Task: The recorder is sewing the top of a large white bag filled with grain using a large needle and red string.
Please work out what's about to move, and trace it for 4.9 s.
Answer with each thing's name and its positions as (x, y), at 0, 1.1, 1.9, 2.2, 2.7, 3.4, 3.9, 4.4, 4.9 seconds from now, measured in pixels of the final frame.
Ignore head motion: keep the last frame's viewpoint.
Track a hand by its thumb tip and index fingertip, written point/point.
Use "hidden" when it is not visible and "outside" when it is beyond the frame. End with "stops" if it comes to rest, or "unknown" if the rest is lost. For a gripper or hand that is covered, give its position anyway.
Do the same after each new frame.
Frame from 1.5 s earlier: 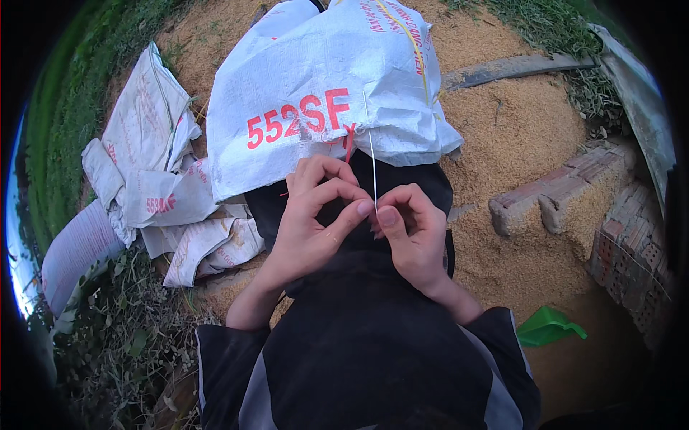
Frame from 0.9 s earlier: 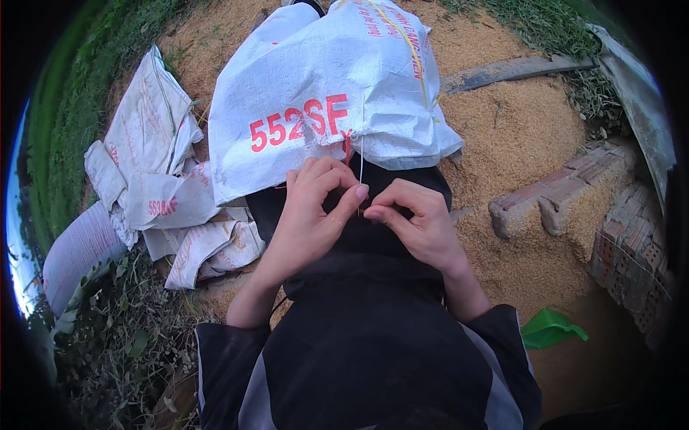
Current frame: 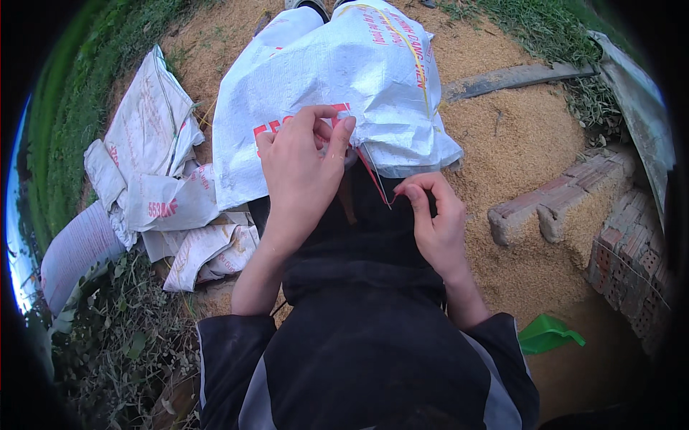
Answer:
white woven sack with red 552SF print: (332, 97) (344, 94) (344, 90) (343, 90) (345, 88) (347, 88) (344, 88) (327, 88) (327, 88)
long metal needle: (368, 159) (353, 94) (361, 67) (354, 62) (353, 58) (386, 66) (336, 52) (370, 39) (431, 77)
red string: (371, 174) (374, 152) (367, 138) (356, 148) (358, 142) (366, 145) (366, 147) (374, 123) (385, 135)
left hand: (356, 128)/(335, 116) (355, 68)/(352, 69) (354, 27)/(354, 34) (348, 18)/(345, 25) (344, 15)/(340, 20) (387, 93)/(380, 93) (339, 47)/(341, 49) (380, 67)/(381, 66) (373, 128)/(370, 106)
right hand: (407, 188)/(409, 191) (415, 149)/(405, 133) (378, 151)/(376, 141) (381, 164)/(375, 149) (388, 158)/(378, 144) (392, 155)/(387, 138) (395, 154)/(392, 138) (424, 155)/(429, 155) (415, 91)/(413, 83)

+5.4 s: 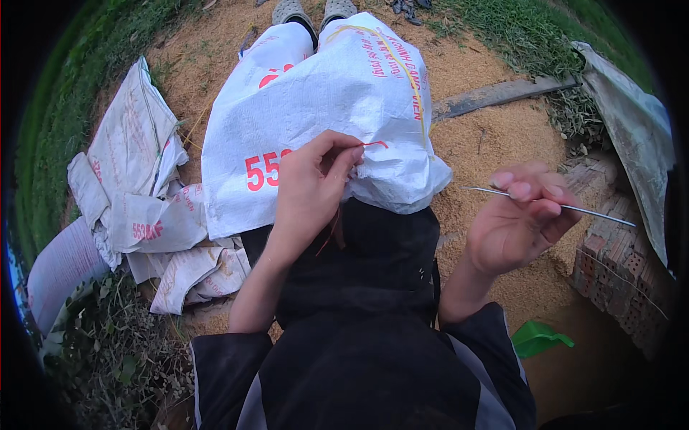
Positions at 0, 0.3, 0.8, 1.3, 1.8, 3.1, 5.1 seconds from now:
white woven sack with red 552SF print: (323, 116) (321, 116) (319, 120) (323, 125) (325, 126) (326, 129) (338, 119)
long metal needle: (549, 203) (458, 173) (425, 145) (400, 226) (398, 225) (387, 230) (377, 161)
red string: (361, 148) (379, 140) (379, 140) (379, 140) (379, 140) (379, 140) (365, 144)
left hand: (356, 154)/(357, 147) (339, 150)/(318, 143) (342, 185)/(344, 180) (366, 195)/(353, 168) (360, 197)/(349, 176) (359, 196)/(348, 186) (373, 140)/(366, 142)
right hand: (542, 201)/(547, 181) (452, 175)/(442, 170) (424, 142)/(418, 152) (405, 236)/(409, 242) (402, 231)/(404, 238) (389, 241)/(386, 245) (375, 181)/(373, 174)

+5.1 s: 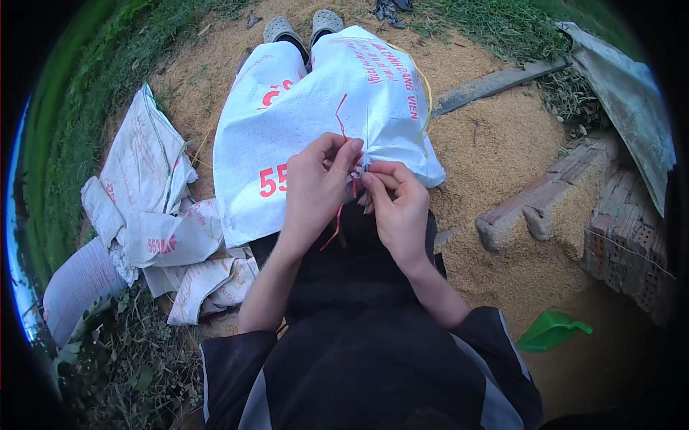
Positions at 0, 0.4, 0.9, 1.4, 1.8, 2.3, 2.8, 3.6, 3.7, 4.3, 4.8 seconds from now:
white woven sack with red 552SF print: (325, 127) (324, 127) (324, 127) (324, 127) (324, 127) (328, 127) (334, 121) (324, 124) (324, 124) (306, 131) (310, 132)
long metal needle: (365, 161) (366, 157) (362, 160) (360, 157) (358, 155) (367, 159) (335, 109) (188, 88) (235, 114) (339, 194) (342, 228)
red string: (347, 145) (338, 177) (357, 200) (360, 205) (360, 201) (379, 193) (349, 173) (358, 159) (358, 159) (353, 142) (344, 153)
left hand: (357, 141)/(353, 145) (339, 155)/(343, 139) (352, 209)/(349, 206) (358, 214)/(353, 206) (362, 211)/(357, 203) (368, 134)/(350, 138) (341, 94)/(337, 106) (152, 69)/(157, 80) (222, 87)/(228, 88) (348, 184)/(349, 187) (346, 230)/(351, 227)
right hand: (364, 180)/(363, 174) (371, 205)/(365, 197) (379, 187)/(366, 183) (372, 189)/(363, 183) (380, 201)/(372, 204) (399, 214)/(401, 214) (399, 179)/(376, 182) (388, 214)/(394, 238) (410, 190)/(413, 199) (363, 133)/(365, 138) (388, 153)/(403, 143)

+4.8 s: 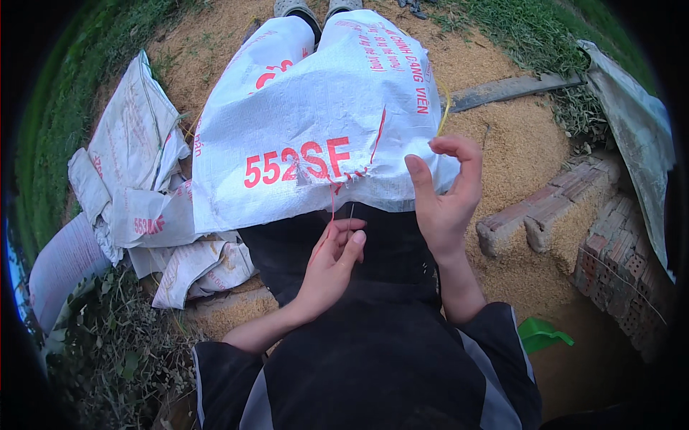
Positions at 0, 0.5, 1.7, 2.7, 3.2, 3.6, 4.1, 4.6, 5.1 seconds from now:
white woven sack with red 552SF print: (321, 118) (321, 118) (328, 119) (330, 116) (330, 117) (329, 119) (329, 118) (329, 118) (335, 119)
long metal needle: (350, 224) (350, 205) (395, 232) (380, 215) (382, 215) (376, 214) (375, 210) (374, 207) (369, 190)
left hand: (355, 227)/(359, 224) (362, 218)/(362, 200) (356, 180)/(353, 173) (350, 176)/(344, 167) (352, 180)/(350, 172) (351, 181)/(348, 175) (354, 180)/(349, 173) (355, 186)/(353, 179) (364, 173)/(358, 156)
right hand: (415, 154)/(431, 146) (385, 237)/(391, 221) (399, 243)/(397, 245) (388, 230)/(385, 227) (391, 231)/(388, 228) (383, 227)/(379, 224) (379, 225)/(379, 224) (381, 225)/(381, 224) (373, 215)/(366, 210)

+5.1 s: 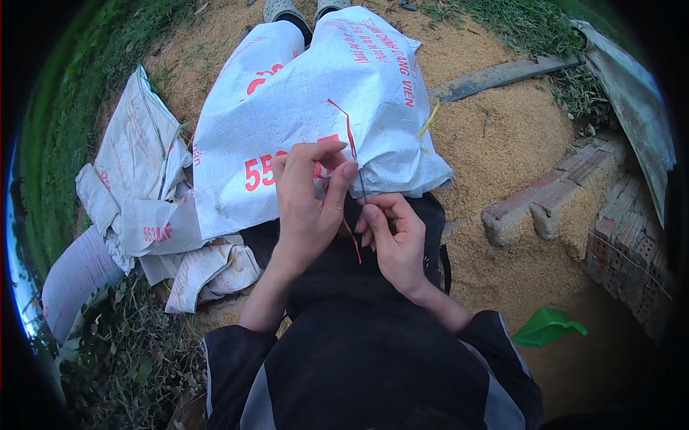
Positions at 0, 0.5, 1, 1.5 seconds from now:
long metal needle: (362, 185) (363, 170) (359, 152) (348, 148)
red string: (351, 142) (343, 159) (341, 186) (366, 195)
left hand: (353, 169)/(345, 152) (352, 152)/(345, 149) (348, 188)/(346, 178) (356, 203)/(359, 192)

